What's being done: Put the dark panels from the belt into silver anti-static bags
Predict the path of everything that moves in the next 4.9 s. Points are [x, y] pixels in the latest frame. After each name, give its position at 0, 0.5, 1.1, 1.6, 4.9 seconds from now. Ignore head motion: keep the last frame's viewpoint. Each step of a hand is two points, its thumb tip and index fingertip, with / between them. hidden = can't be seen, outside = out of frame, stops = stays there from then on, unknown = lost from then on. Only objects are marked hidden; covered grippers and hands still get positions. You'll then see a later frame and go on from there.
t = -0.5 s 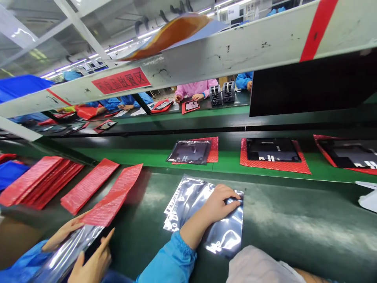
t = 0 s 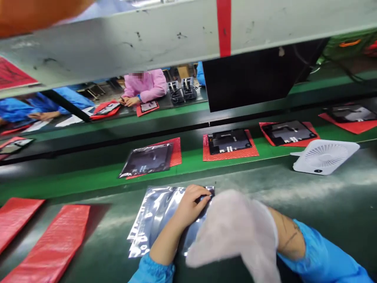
dark panel with white labels: [229, 141] [229, 141] hidden hidden [180, 153]
silver anti-static bag: [174, 220] [174, 220] [180, 217] [172, 218] [178, 153]
left hand: [207, 195]/[209, 196] [209, 196]/[208, 194] [199, 193]/[204, 191] [186, 187]/[186, 188] [197, 189]/[194, 180]

